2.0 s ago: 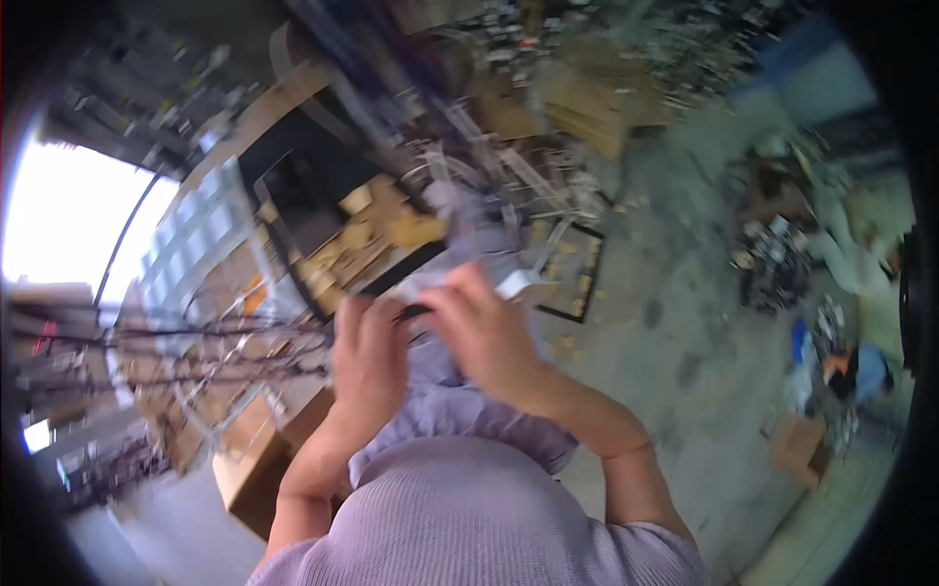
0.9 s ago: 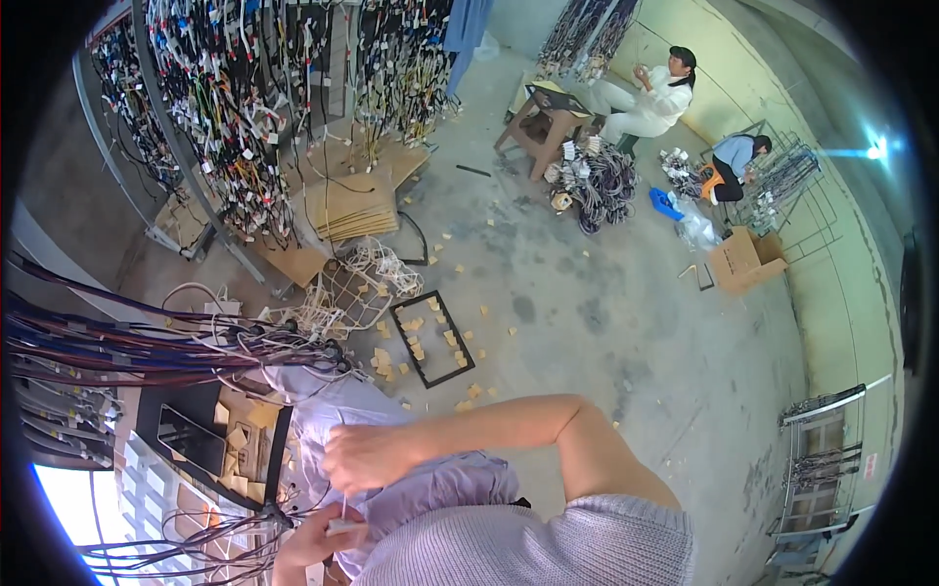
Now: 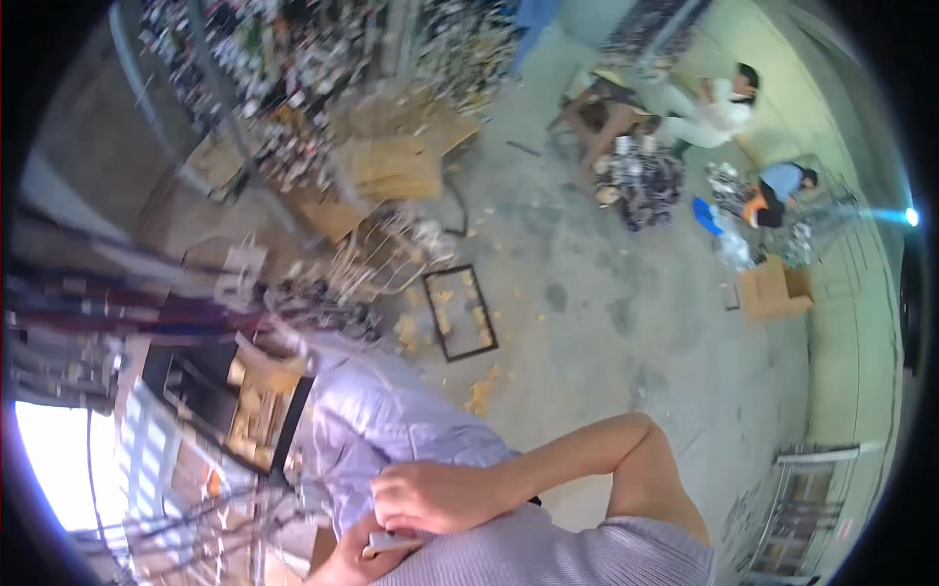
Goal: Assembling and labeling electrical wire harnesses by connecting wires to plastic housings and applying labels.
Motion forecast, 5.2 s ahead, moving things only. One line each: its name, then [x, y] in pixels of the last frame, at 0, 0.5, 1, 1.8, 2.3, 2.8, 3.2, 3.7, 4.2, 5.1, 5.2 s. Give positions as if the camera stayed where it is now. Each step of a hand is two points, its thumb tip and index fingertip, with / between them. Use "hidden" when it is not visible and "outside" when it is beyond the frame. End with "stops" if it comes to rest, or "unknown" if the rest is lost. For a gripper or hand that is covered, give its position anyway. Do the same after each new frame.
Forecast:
white plastic housing with yellow rim: [390, 544] [423, 542] [413, 536] [349, 450] [321, 430] [320, 433] [360, 479] [357, 462] [329, 456] [324, 472] [324, 479]
wire harness with red and white leads: [400, 373] [403, 366] [381, 395] [374, 325] [364, 390] [341, 374] [416, 383] [376, 375] [374, 417] [375, 435] [375, 438]
left hand: [409, 546]/[405, 527] [435, 553]/[440, 526] [424, 547]/[427, 514] [360, 459]/[341, 429] [319, 429]/[302, 407] [304, 413]/[304, 396] [364, 469]/[341, 400] [356, 462]/[314, 383] [331, 441]/[299, 397] [335, 481]/[331, 450] [337, 488]/[331, 456]
right hand: [395, 530]/[400, 520] [442, 522]/[434, 518] [410, 509]/[407, 504] [342, 425]/[354, 428] [359, 467]/[358, 447] [371, 466]/[363, 445] [357, 448]/[328, 428] [328, 426]/[337, 425] [385, 448]/[384, 432] [454, 375]/[394, 352] [481, 343]/[428, 331]

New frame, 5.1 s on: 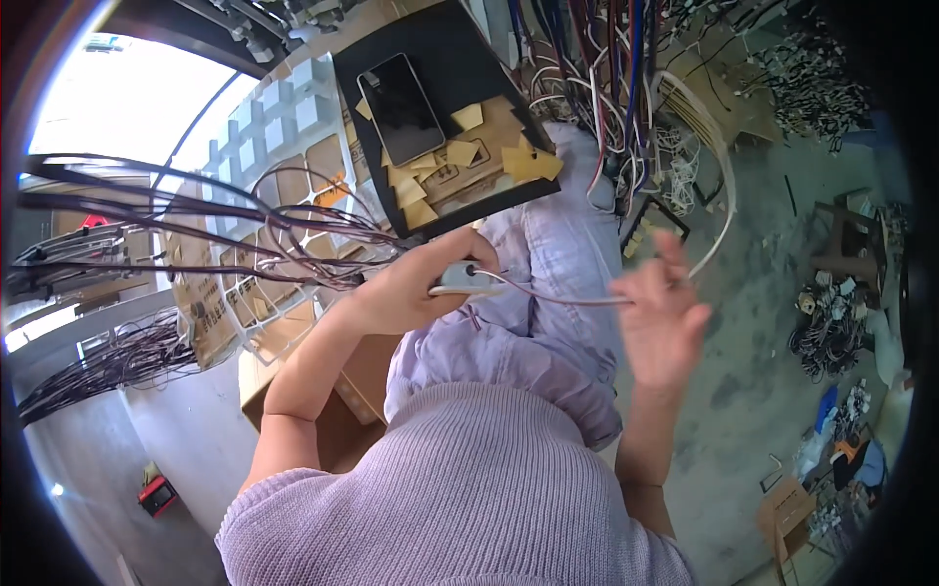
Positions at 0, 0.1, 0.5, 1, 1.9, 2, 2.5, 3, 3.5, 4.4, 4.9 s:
white plastic housing with yellow rim: [467, 280] [458, 285] [463, 310] [399, 414] hidden hidden hidden hidden hidden hidden hidden
wire harness with red and white leads: [594, 302] [598, 307] [613, 363] [383, 396] [345, 278] [328, 295] [351, 285] hidden hidden hidden hidden
white plastic housing with yellow rim: hidden hidden hidden hidden hidden hidden [251, 200] [251, 200] [269, 200] [267, 199] [259, 225]
wire harness with red and white leads: hidden hidden [666, 238] [662, 254] [653, 279] [628, 308] [555, 322] [618, 293] [622, 279] [616, 284] [603, 289]
white lattice sheet of plastic housings: [282, 168] [282, 168] [282, 168] [282, 168] [282, 168] [282, 168] [282, 168] [282, 168] [285, 186] [284, 198] [270, 190]
left hand: [467, 297]/[498, 266] [459, 304]/[490, 271] [464, 340]/[497, 291] [226, 471]/[260, 468] [391, 303]/[391, 287] [386, 316]/[385, 295] [432, 356]/[434, 348] [265, 212]/[249, 180] [284, 219]/[266, 186] [275, 214]/[263, 180] [247, 198]/[254, 179]
right hand: [707, 322]/[659, 243] [741, 319]/[709, 260] [796, 371]/[799, 333] [494, 346]/[557, 314] [812, 227]/[818, 241] [787, 228]/[786, 245] [778, 238]/[809, 233] [479, 308]/[491, 323] [486, 294]/[495, 306] [485, 288]/[495, 300] [466, 305]/[477, 313]

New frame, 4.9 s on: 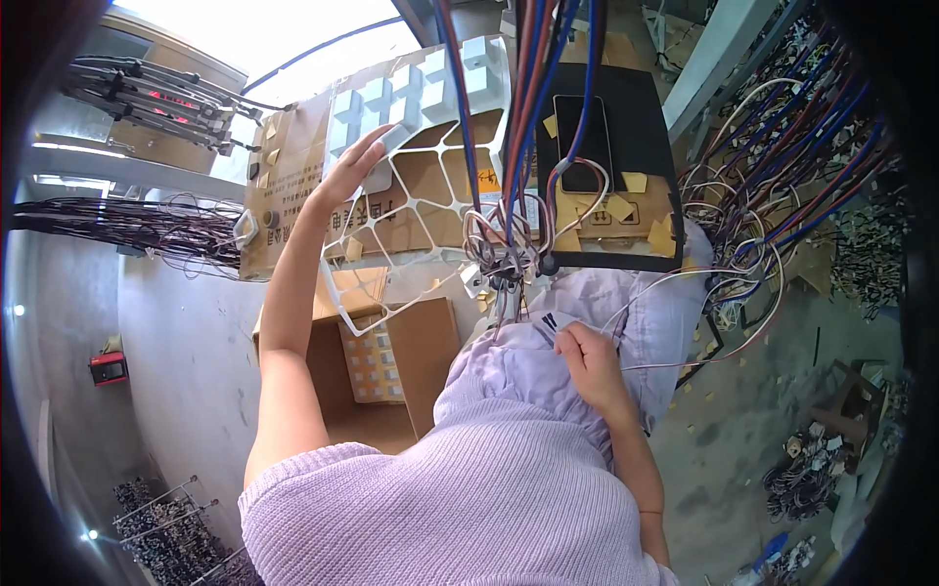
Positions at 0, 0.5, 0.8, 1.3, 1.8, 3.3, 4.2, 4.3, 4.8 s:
white plastic housing with yellow rim: [377, 176] [377, 176] [377, 176] [401, 160] [420, 183] [638, 312] [647, 329] stops
wire harness with red and white leads: [678, 365] [670, 368] [673, 368] [664, 364] [662, 364] [762, 336] [751, 320] [750, 320] [764, 323]
left hand: [384, 145]/[393, 131] [350, 117]/[373, 120] [352, 110]/[388, 117] [416, 186]/[406, 143] [405, 188]/[405, 161] [633, 312]/[637, 283] [642, 324]/[648, 306] [640, 322]/[647, 305] [640, 335]/[644, 309]
right hand: [562, 337]/[565, 347] [558, 341]/[559, 352] [558, 339]/[560, 353] [529, 356]/[536, 359] [523, 353]/[528, 352] [685, 344]/[688, 334] [693, 357]/[701, 340] [692, 357]/[700, 341] [690, 350]/[695, 342]

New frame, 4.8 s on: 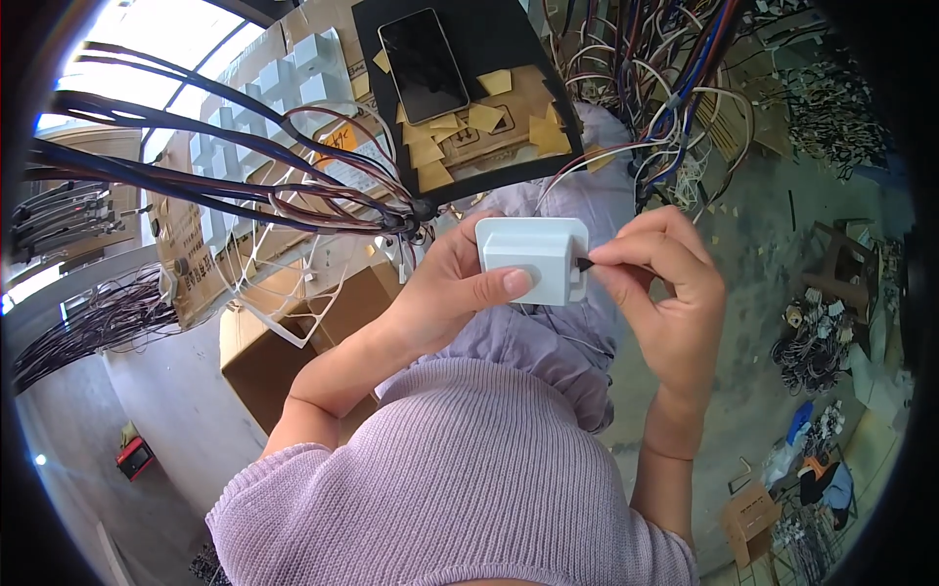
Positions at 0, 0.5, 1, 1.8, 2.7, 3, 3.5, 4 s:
white plastic housing with yellow rim: [531, 261] [537, 264] [542, 286] [628, 281] [631, 239] [618, 246] [616, 250] [656, 244]
wire harness with red and white leads: [701, 214] [704, 233] [700, 235] [583, 298] [584, 267] [584, 270] [586, 269] [607, 283]
left hand: [519, 272]/[531, 232] [521, 261]/[539, 235] [493, 321]/[548, 284] [529, 311]/[558, 302] [549, 259]/[543, 262] [554, 260]/[556, 256] [556, 261]/[566, 256] [555, 176]/[634, 236]
right hand: [603, 270]/[604, 259] [603, 281]/[603, 269] [591, 276]/[611, 262] [622, 311]/[643, 251] [601, 276]/[601, 271] [600, 279]/[599, 276] [602, 277]/[603, 273] [627, 284]/[632, 285]

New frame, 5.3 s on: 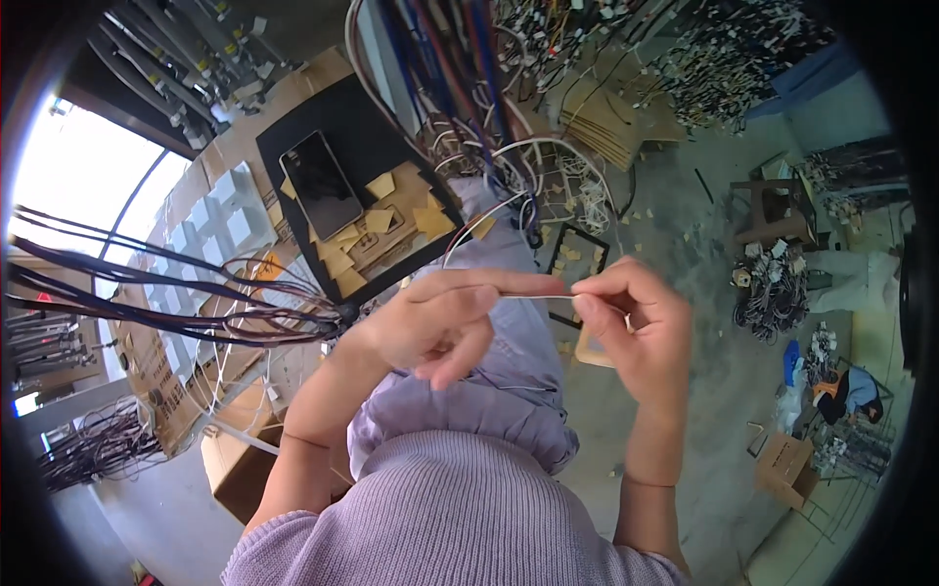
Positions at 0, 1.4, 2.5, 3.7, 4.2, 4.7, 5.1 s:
white plastic housing with yellow rim: [594, 347] hidden hidden [466, 247] hidden hidden hidden
wire harness with red and white leads: [550, 297] [522, 197] [426, 243] [466, 221] [456, 283] [476, 276] [482, 281]
small black foam patch: hidden hidden hidden [451, 278] [433, 288] [439, 276] [449, 280]
black smartphone: [321, 185] [321, 185] [303, 180] stops
left hand: [490, 292]/[544, 292] [427, 240]/[427, 225] [393, 247]/[390, 232] [429, 290]/[425, 291] [427, 289]/[408, 296] [439, 297]/[434, 256] [441, 299]/[441, 273]
right hand: [576, 302]/[580, 298] [401, 202]/[387, 190] [378, 184]/[376, 179] [452, 283]/[470, 262] [462, 261]/[464, 222] [452, 285]/[453, 260] [457, 291]/[459, 265]

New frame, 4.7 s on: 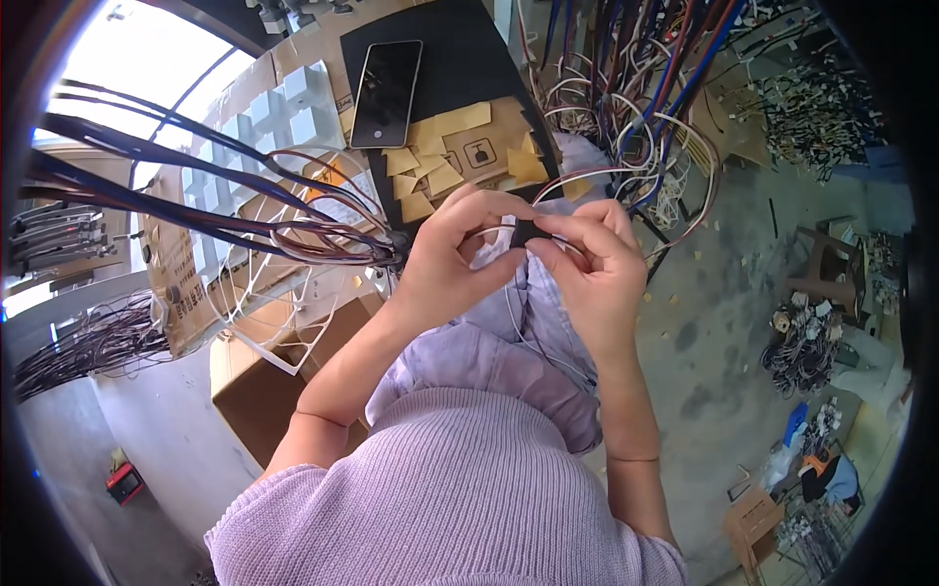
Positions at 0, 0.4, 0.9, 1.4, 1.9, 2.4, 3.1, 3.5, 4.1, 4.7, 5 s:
white plastic housing with yellow rim: hidden hidden [523, 312] [486, 368] [499, 421] [498, 446] [513, 254] [523, 265] [543, 288] [471, 361] [485, 342]
wire harness with red and white leads: [565, 245] [568, 251] [572, 331] [523, 326] [633, 337] [643, 357] [547, 160] [550, 182] [591, 232] [521, 283] [482, 259]
small black foam patch: [525, 233] [534, 240] [422, 345] [407, 374] [491, 409] [494, 338] [497, 231] hidden hidden hidden hidden
left hand: [519, 256]/[527, 210] [518, 258]/[525, 229] [524, 350]/[552, 341] [501, 385]/[539, 357] [509, 430]/[533, 408] [503, 460]/[530, 438] [523, 234]/[530, 213] [530, 240]/[540, 220] [539, 301]/[564, 268] [496, 326]/[536, 277] [454, 264]/[488, 255]
right hand: [535, 247]/[545, 220] [539, 254]/[550, 227] [461, 409]/[478, 369] [563, 319]/[570, 316] [542, 414]/[534, 389] [542, 436]/[556, 422] [509, 362]/[560, 335] [518, 331]/[535, 308] [542, 352]/[554, 288] [450, 454]/[451, 425] [560, 241]/[572, 194]

